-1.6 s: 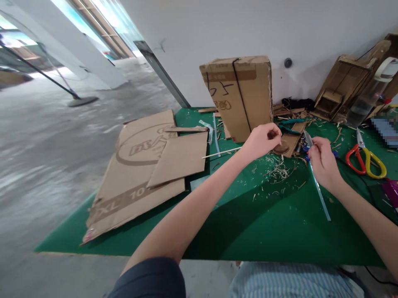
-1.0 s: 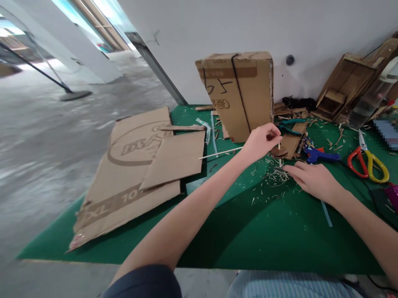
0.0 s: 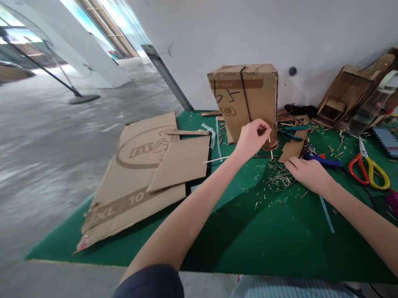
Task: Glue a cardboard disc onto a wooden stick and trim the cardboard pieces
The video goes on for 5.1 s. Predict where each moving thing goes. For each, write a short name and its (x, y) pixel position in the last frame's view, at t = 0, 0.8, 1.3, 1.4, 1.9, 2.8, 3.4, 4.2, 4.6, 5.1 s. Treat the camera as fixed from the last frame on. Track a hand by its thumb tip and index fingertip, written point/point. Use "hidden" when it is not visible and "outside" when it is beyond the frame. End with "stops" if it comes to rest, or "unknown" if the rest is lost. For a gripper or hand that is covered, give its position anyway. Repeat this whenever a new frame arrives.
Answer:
cardboard disc on a wooden stick: (270, 145) (265, 139) (268, 152) (267, 148) (270, 146) (275, 154) stops
small metal craft knife: hidden hidden (295, 195) (293, 194) (291, 183) (279, 170) (282, 162) (280, 163) stops
small notched cardboard strip: (293, 147) (294, 152) (284, 165) (284, 164) (286, 154) (287, 158) (286, 154) stops
left hand: (269, 131)/(269, 132) (263, 127)/(263, 128) (270, 137)/(269, 139) (267, 135)/(266, 136) (269, 132)/(268, 134) (277, 141)/(275, 142) (275, 141)/(276, 137) (274, 143)/(275, 136) stops
right hand: (298, 166)/(290, 165) (319, 169)/(305, 163) (297, 191)/(293, 190) (295, 189)/(292, 187) (298, 179)/(293, 176) (281, 171)/(284, 171) (287, 164)/(290, 163) (283, 164)/(286, 151) (284, 167)/(284, 151) (285, 170)/(282, 157)

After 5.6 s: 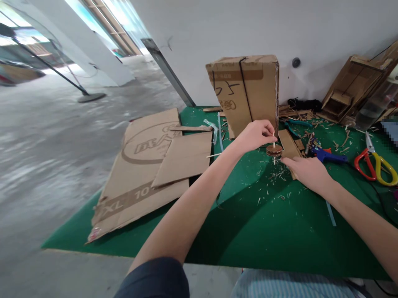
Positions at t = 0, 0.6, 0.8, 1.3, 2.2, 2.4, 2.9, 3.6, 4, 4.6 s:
right hand: (294, 167)/(284, 161) (296, 169)/(284, 163) (297, 166)/(285, 159) (296, 172)/(283, 165) (297, 166)/(284, 159) (296, 168)/(283, 160) (297, 170)/(282, 163) (286, 158)/(295, 163) (286, 152)/(294, 160) (288, 153)/(293, 160)

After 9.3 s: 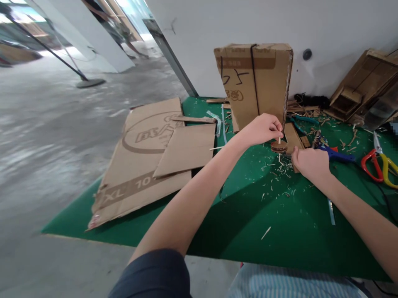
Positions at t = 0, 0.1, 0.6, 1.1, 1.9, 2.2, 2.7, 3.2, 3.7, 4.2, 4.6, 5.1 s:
right hand: (296, 149)/(302, 160) (295, 147)/(302, 158) (293, 148)/(300, 159) (291, 153)/(299, 163) (293, 151)/(298, 160) (291, 154)/(297, 162) (295, 150)/(301, 160) (292, 152)/(300, 161) (294, 153)/(301, 163) (292, 156)/(297, 162) (289, 161)/(297, 161) (287, 158)/(298, 163)

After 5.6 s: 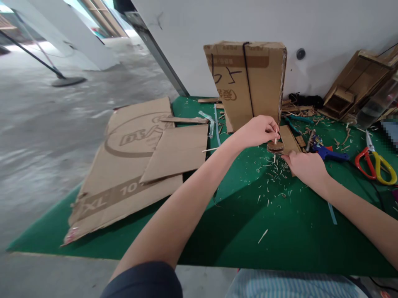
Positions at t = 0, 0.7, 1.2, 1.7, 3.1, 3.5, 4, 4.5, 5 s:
small metal craft knife: (280, 156) (280, 156) (283, 157) (279, 157) (281, 155) (281, 163) (281, 165) (282, 157) (281, 161)
right hand: (284, 157)/(296, 162) (282, 159)/(294, 166) (285, 159)/(297, 164) (282, 159)/(294, 167) (284, 159)/(296, 163) (282, 163)/(294, 167) (284, 167)/(295, 172) (285, 159)/(297, 162) (283, 163)/(295, 169)

